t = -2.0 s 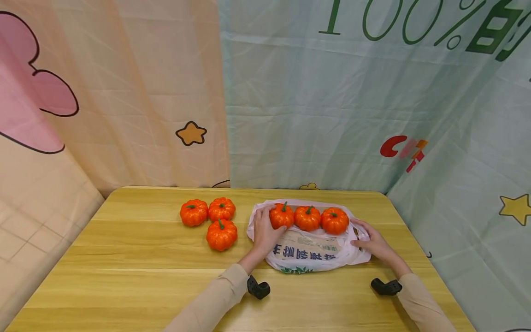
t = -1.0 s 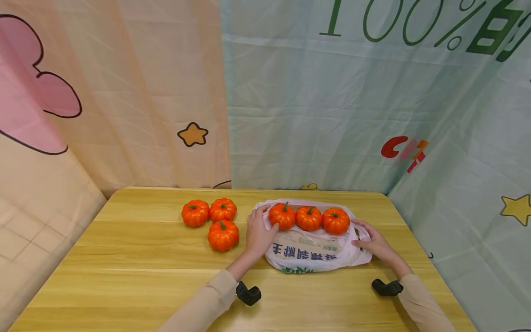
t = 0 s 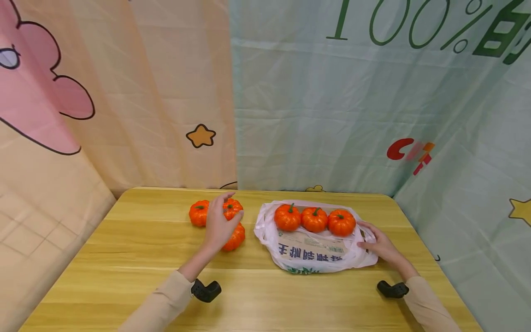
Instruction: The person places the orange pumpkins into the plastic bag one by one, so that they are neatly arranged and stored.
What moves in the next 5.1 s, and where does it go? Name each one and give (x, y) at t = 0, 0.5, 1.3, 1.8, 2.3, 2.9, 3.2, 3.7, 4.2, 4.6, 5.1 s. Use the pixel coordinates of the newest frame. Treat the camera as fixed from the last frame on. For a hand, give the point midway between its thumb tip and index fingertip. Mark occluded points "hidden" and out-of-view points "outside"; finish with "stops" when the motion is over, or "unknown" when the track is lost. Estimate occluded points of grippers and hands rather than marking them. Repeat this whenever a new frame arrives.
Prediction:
orange pumpkin: (200, 213) (200, 213) (200, 213) (200, 213) (203, 213) (203, 214) (202, 213) (199, 211) (201, 207) (210, 203) (233, 205)
left hand: (236, 203) (204, 204) (188, 211) (192, 211) (195, 211) (197, 212) (196, 212) (194, 210) (195, 207) (204, 201) (227, 204)

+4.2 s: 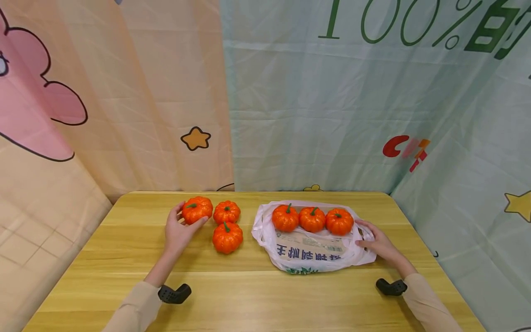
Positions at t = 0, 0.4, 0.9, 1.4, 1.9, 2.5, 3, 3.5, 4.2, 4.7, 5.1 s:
orange pumpkin: (197, 210) (206, 205) (229, 206) (252, 211) (276, 219) (300, 228) (317, 234) (329, 239) (340, 245) stops
left hand: (191, 210) (201, 204) (224, 206) (249, 210) (274, 217) (300, 226) (316, 233) (328, 240) (340, 247) stops

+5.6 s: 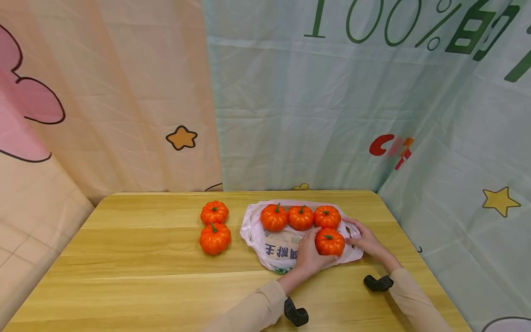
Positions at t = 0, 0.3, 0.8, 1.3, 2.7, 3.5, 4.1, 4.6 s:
left hand: (328, 244) (326, 242) (307, 231) (284, 223) (211, 225) (211, 235) (213, 236) (214, 238)

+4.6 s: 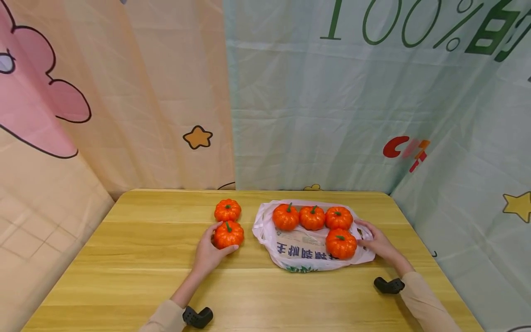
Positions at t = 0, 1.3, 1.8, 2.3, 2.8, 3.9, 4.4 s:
orange pumpkin with long stem: (229, 236) (258, 230) (279, 233) (295, 234) (307, 240) (311, 242) (311, 242)
left hand: (227, 235) (257, 230) (279, 231) (297, 232) (307, 237) stops

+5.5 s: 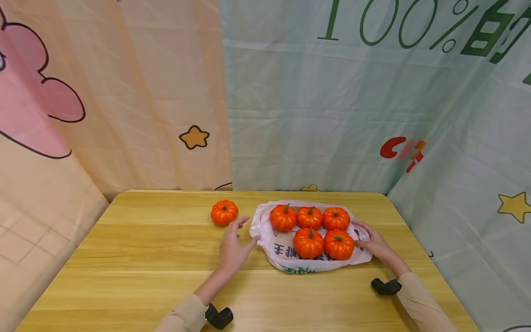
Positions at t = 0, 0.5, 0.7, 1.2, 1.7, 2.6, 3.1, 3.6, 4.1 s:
orange pumpkin: (224, 213) (224, 213) (224, 213) (224, 213) (224, 212) (225, 215) (229, 218) (245, 217) (265, 227)
left hand: (251, 229) (224, 223) (218, 219) (219, 213) (222, 211) (222, 214) (227, 218) (243, 217) (265, 226)

